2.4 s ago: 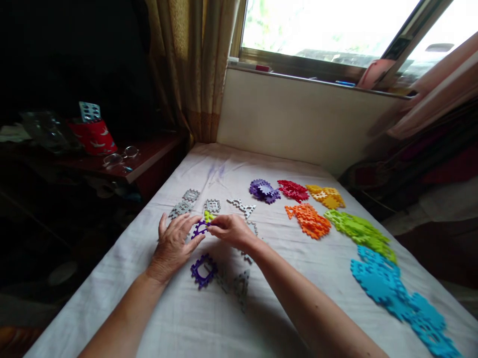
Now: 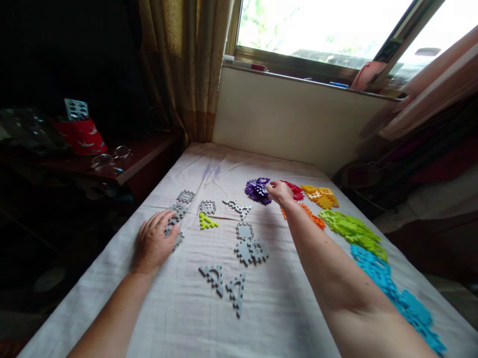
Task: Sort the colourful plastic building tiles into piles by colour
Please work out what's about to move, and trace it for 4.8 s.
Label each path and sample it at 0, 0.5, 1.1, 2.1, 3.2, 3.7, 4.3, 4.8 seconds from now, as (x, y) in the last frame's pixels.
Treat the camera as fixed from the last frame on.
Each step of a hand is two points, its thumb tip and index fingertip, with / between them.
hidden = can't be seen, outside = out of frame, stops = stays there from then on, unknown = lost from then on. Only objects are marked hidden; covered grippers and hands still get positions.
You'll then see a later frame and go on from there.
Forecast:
lime green triangle tile: (207, 222) (207, 222) (207, 225) (308, 221) (327, 217) hidden hidden hidden
grey cut-out triangle tile: (236, 291) (236, 291) (236, 291) (236, 291) (236, 291) (236, 291) (233, 290) (237, 241)
grey square window tile: (255, 252) (255, 252) (255, 252) (255, 252) (255, 252) (255, 252) (241, 263) (253, 236)
solid grey square tile: hidden hidden (188, 245) (188, 245) (188, 245) (188, 245) (194, 249) (218, 247)
left hand: (175, 224)/(175, 213) (192, 233)/(191, 218) (189, 230)/(188, 216) (186, 229)/(185, 217) (185, 229)/(185, 218) (185, 206)/(179, 196) (205, 251)/(202, 220) (224, 250)/(221, 226)
right hand: (264, 186)/(265, 184) (227, 238)/(228, 222) (212, 224)/(215, 218) (298, 225)/(301, 225) (321, 222)/(321, 220) (300, 235)/(298, 226) (230, 307)/(230, 252) (259, 241)/(256, 227)

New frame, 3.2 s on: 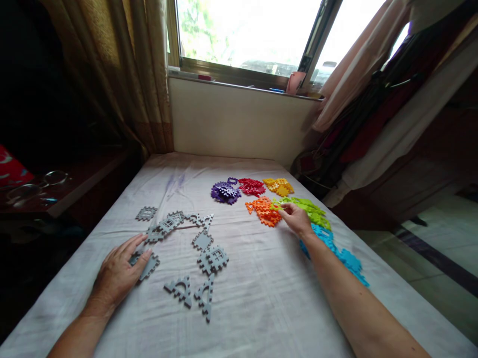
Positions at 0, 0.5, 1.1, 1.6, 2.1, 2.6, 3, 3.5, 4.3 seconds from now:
grey cut-out triangle tile: (205, 296) (205, 296) (201, 298) (204, 248) (197, 252) (197, 252) (197, 252) (197, 252) hidden
grey square window tile: (214, 260) (214, 260) (209, 267) (220, 237) (220, 237) (223, 235) (250, 229) (252, 232) hidden
solid grey square tile: (148, 266) (148, 266) (157, 269) (184, 260) (184, 259) (184, 259) (182, 257) (182, 257) hidden
left hand: (147, 250)/(147, 238) (145, 225)/(138, 216) (172, 267)/(167, 235) (192, 260)/(187, 237) (185, 250)/(182, 234) (179, 252)/(178, 236) (157, 249)/(156, 235) (149, 247)/(148, 234) (194, 267)/(194, 249)
right hand: (279, 210)/(279, 208) (262, 226)/(261, 219) (202, 317)/(198, 261) (227, 242)/(223, 229) (219, 253)/(222, 239) (230, 245)/(229, 233) (251, 236)/(251, 227) (221, 242)/(220, 232) (250, 236)/(253, 228)

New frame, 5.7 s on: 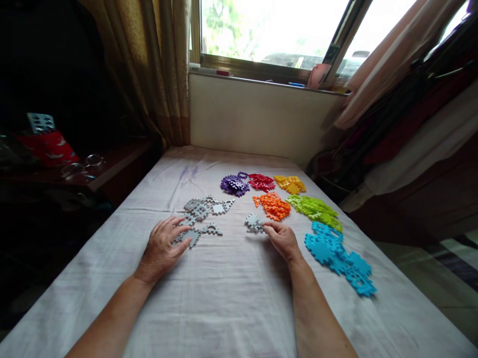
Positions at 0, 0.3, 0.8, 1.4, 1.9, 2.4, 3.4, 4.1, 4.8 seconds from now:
grey triangle tile with round hole: (228, 205) (228, 205) (228, 205) (228, 205) (228, 205) (228, 205) (227, 205) (233, 213) (242, 215)
grey triangle tile with arch: (211, 230) (211, 230) (211, 230) (211, 230) (208, 230) (263, 219) hidden hidden hidden
solid grey square tile: (190, 237) (191, 238) (202, 244) (247, 227) (247, 228) (246, 229) hidden hidden hidden
left hand: (188, 238)/(188, 228) (193, 244)/(192, 235) (195, 239)/(199, 240) (176, 227)/(180, 225) (164, 220)/(167, 222) stops
right hand: (264, 227)/(260, 228) (264, 222)/(263, 225) (214, 244)/(211, 239) (255, 222)/(253, 217) (214, 237)/(214, 233) (268, 222)/(267, 223) (233, 206)/(227, 200) (243, 213)/(235, 211) (246, 213)/(242, 211)

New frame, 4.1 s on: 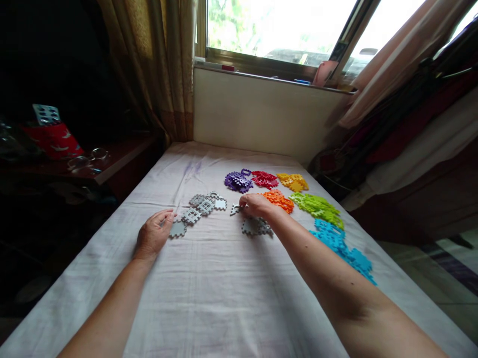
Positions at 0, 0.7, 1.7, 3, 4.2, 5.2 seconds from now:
solid grey square tile: (220, 204) (220, 204) (246, 198) (260, 214) hidden hidden
right hand: (247, 209)/(240, 207) (251, 209)/(246, 207) (245, 204)/(245, 200) (218, 200)/(216, 194) (208, 216)/(211, 207) (205, 211)/(208, 203)

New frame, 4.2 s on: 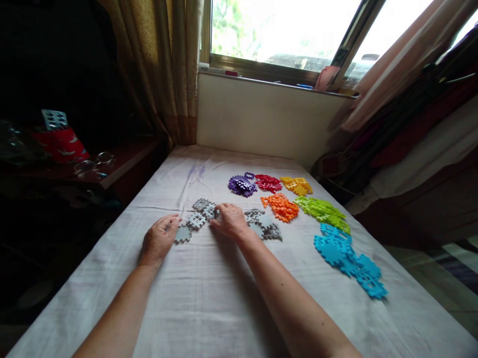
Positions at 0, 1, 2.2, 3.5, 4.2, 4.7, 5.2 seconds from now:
solid grey square tile: (183, 234) (183, 234) (183, 234) (183, 234) (183, 233) (184, 232) (244, 228)
grey square lattice tile: (196, 221) (196, 221) (196, 221) (196, 221) (213, 210) (251, 213) hidden
grey square patterned tile: (201, 205) (201, 205) (201, 204) (238, 204) hidden hidden hidden
left hand: (176, 220)/(180, 221) (175, 219)/(179, 219) (175, 219)/(178, 219) (172, 220)/(177, 216) (180, 223)/(179, 216) (186, 235)/(183, 230) (242, 221)/(240, 221)
right hand: (212, 220)/(215, 211) (209, 216)/(212, 207) (205, 209)/(204, 202) (232, 204)/(231, 204) (217, 220)/(219, 214) (269, 228)/(267, 221) (288, 233)/(283, 224)

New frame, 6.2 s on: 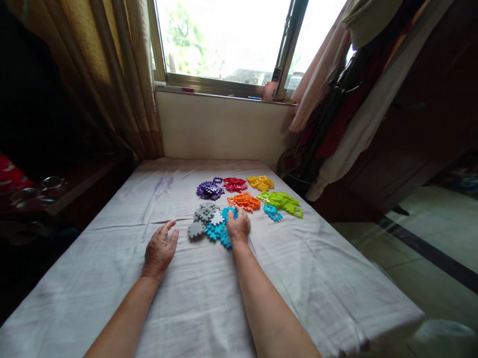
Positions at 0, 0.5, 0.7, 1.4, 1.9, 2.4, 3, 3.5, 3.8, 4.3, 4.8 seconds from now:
pile of grey tiles: (205, 219) (205, 219) (205, 219) (205, 219) (205, 219) (205, 219) (205, 219) (205, 219) (205, 219) (130, 212) (121, 214)
pile of blue tiles: (223, 228) (199, 237) (199, 237) (199, 237) (199, 237) (199, 237) (199, 237) (199, 237) (199, 237) (196, 248) (188, 250)
pile of lime green tiles: (282, 203) (276, 201) (271, 201) (224, 223) (224, 223) (224, 223) (224, 223) (224, 223) (224, 223) (203, 227) (186, 222)
pile of yellow tiles: (261, 183) (261, 183) (261, 183) (257, 181) (245, 185) (191, 200) (196, 204) (186, 202) (178, 203) stops
pile of orange tiles: (245, 202) (245, 202) (245, 202) (245, 202) (245, 202) (207, 205) (213, 201) stops
pile of red tiles: (235, 184) (235, 184) (235, 184) (235, 184) (233, 186) (196, 182) (188, 190) stops
pile of purple tiles: (210, 190) (210, 190) (210, 190) (210, 190) (210, 190) (178, 198) (169, 196) stops
left hand: (176, 230)/(175, 223) (175, 229)/(172, 221) (174, 229)/(173, 222) (168, 229)/(166, 222) (162, 228)/(160, 222) (160, 226)/(157, 219) (163, 229)/(159, 221) (166, 228)/(161, 219) (175, 228)/(168, 217) (188, 234)/(178, 218) (156, 226)/(152, 218)
right hand: (230, 213)/(232, 208) (282, 192)/(283, 189) (280, 199)/(279, 197) (248, 178)/(248, 178) (242, 177)/(241, 179) (187, 200)/(187, 194) (237, 183)/(241, 182) (200, 193)/(199, 191) (266, 204)/(270, 201) (215, 206)/(219, 200) (178, 215)/(182, 203)

